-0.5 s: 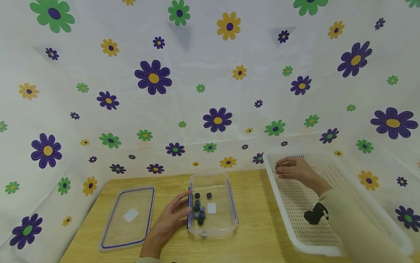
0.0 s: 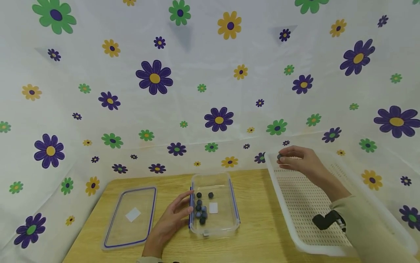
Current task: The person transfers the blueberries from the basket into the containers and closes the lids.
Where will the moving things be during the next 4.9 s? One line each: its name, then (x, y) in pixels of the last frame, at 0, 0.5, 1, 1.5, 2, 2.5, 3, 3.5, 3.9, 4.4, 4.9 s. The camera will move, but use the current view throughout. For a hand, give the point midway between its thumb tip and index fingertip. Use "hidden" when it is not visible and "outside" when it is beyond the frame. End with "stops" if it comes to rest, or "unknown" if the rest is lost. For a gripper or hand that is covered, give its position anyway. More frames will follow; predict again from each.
dark blueberry: (280, 157) (272, 155) (250, 164) (229, 175) (220, 187) (217, 191) (218, 201) stops
left hand: (194, 197) (194, 197) (194, 197) (194, 197) (194, 197) (194, 197) (194, 197) (189, 195) (163, 192) (129, 197) (112, 211)
right hand: (279, 156) (272, 156) (250, 166) (231, 175) (222, 186) (220, 189) (220, 189) (216, 189) (205, 193) (175, 207) (159, 215)

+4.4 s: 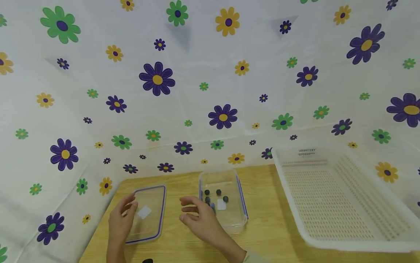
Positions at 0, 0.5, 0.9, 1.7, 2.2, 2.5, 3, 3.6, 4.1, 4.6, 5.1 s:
clear plastic lid with blue rim: (144, 213) (144, 213) (144, 215) (151, 198) (189, 181) (203, 183) (211, 178) (218, 182) (218, 189) (220, 194) (220, 195)
left hand: (139, 195) (124, 209) (128, 206) (132, 189) (165, 176) (179, 176) (186, 178) (196, 183) (201, 190) (203, 195) (203, 193)
right hand: (182, 205) (168, 212) (168, 209) (176, 194) (216, 181) (230, 178) (237, 172) (238, 172) (236, 180) (236, 185) (235, 186)

